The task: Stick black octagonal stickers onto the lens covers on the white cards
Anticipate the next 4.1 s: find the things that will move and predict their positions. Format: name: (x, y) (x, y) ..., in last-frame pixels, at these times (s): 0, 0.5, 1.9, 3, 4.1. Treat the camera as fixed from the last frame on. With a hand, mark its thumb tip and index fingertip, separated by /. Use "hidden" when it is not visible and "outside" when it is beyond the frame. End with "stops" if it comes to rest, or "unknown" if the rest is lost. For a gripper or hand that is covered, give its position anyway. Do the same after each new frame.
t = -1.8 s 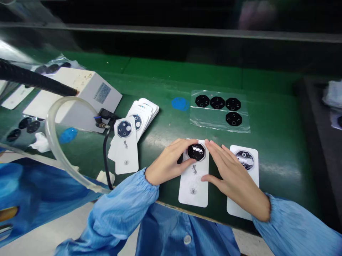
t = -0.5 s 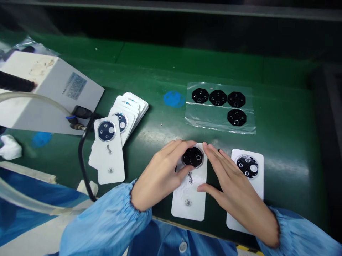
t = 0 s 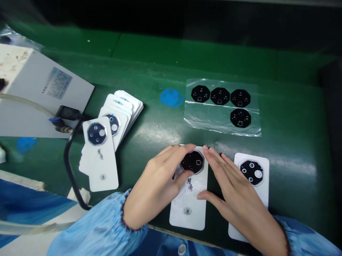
left hand: (188, 171)/(197, 149) (188, 171)/(197, 147) (190, 169)/(196, 146) (189, 169)/(194, 142) (178, 183)/(183, 165)
right hand: (200, 187)/(204, 153) (200, 188)/(204, 153) (200, 185)/(204, 152) (199, 185)/(192, 163) (197, 180)/(183, 164)

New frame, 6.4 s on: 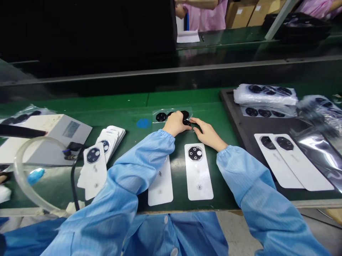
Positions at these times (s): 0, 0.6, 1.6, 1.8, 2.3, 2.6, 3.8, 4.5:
black octagonal sticker: (186, 122) (187, 124) (184, 127) (181, 123) (193, 136) (194, 144) (191, 153) (191, 153)
right hand: (196, 128)/(189, 119) (196, 128)/(189, 119) (197, 128)/(188, 120) (195, 127)/(188, 116) (192, 145)/(191, 123) (195, 150)/(193, 126) (196, 173)/(198, 144) (196, 172)/(198, 146)

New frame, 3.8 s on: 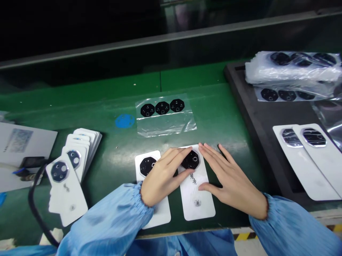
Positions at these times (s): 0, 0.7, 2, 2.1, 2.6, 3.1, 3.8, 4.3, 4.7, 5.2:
left hand: (192, 171)/(194, 149) (192, 169)/(192, 150) (193, 166)/(195, 151) (193, 166)/(195, 151) (193, 165)/(195, 150) (192, 165)/(195, 146) stops
right hand: (197, 184)/(198, 148) (198, 183)/(198, 149) (197, 182)/(198, 148) (197, 183)/(198, 148) (196, 183)/(195, 151) (196, 183)/(196, 153) (197, 184)/(195, 154) (198, 178)/(200, 147) stops

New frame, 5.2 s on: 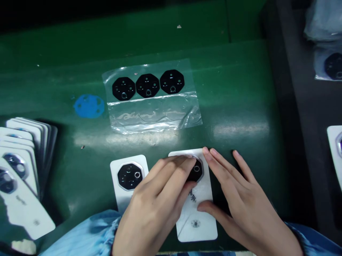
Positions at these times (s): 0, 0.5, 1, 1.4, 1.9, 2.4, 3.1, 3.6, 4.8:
white card with lens cover: (194, 196) (194, 196) (194, 196) (194, 196) (194, 196) (194, 196) (194, 196) (200, 206) outside
black octagonal sticker: (193, 169) (192, 170) (191, 168) (188, 168) (188, 168) (188, 168) (188, 168) (191, 178) outside
left hand: (190, 179)/(198, 161) (187, 180)/(195, 159) (179, 193)/(185, 169) (173, 214)/(183, 191) (169, 218)/(184, 193) (176, 211)/(183, 198) (178, 212)/(183, 193) (182, 212)/(183, 180) unknown
right hand: (200, 197)/(205, 157) (200, 199)/(196, 164) (197, 193)/(185, 175) (195, 197)/(177, 177) (188, 193)/(174, 173) (187, 190)/(173, 176) (189, 190)/(176, 178) (188, 191)/(188, 159) outside

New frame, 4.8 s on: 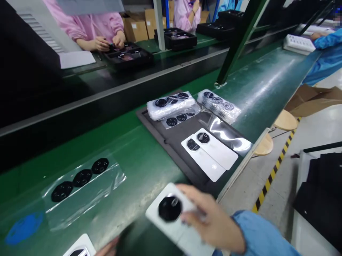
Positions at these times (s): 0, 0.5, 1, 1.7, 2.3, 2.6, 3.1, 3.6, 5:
white card with lens cover: (181, 221) (218, 151) (220, 146) outside outside outside (103, 243) (99, 244) outside
black octagonal sticker: hidden hidden (70, 245) (74, 236) (67, 244) (69, 242) (65, 243) (59, 247) hidden
black octagonal sticker: (170, 208) (208, 137) (208, 133) (82, 227) (79, 226) (78, 227) (97, 212) (96, 213) outside
white card with lens cover: (216, 149) (216, 154) (215, 155) outside outside outside outside outside hidden
right hand: (185, 218)/(174, 188) (215, 142)/(217, 141) (214, 146)/(218, 139) outside/(111, 243) outside/(108, 238) outside/(108, 238) (103, 244)/(120, 222) (101, 245)/(119, 219) outside/(94, 252)

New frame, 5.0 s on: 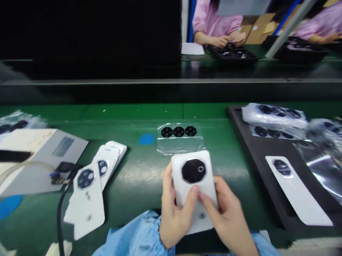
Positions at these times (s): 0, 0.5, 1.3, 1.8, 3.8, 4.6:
white card with lens cover: (196, 192) (216, 218) (299, 192) (305, 196) stops
black octagonal sticker: (193, 171) (196, 178) (279, 165) (283, 166) stops
white card with lens cover: (88, 199) (88, 199) (88, 199) (88, 199) (186, 187) (187, 185)
left hand: (193, 183)/(173, 159) (204, 177)/(198, 157) (201, 169)/(202, 170) (171, 145)/(166, 131) (172, 167)/(175, 160) (179, 162)/(180, 162)
right hand: (203, 191)/(204, 188) (229, 219)/(217, 207) (307, 194)/(306, 183) (192, 164)/(194, 148) (175, 182)/(173, 158) (179, 178)/(179, 154)

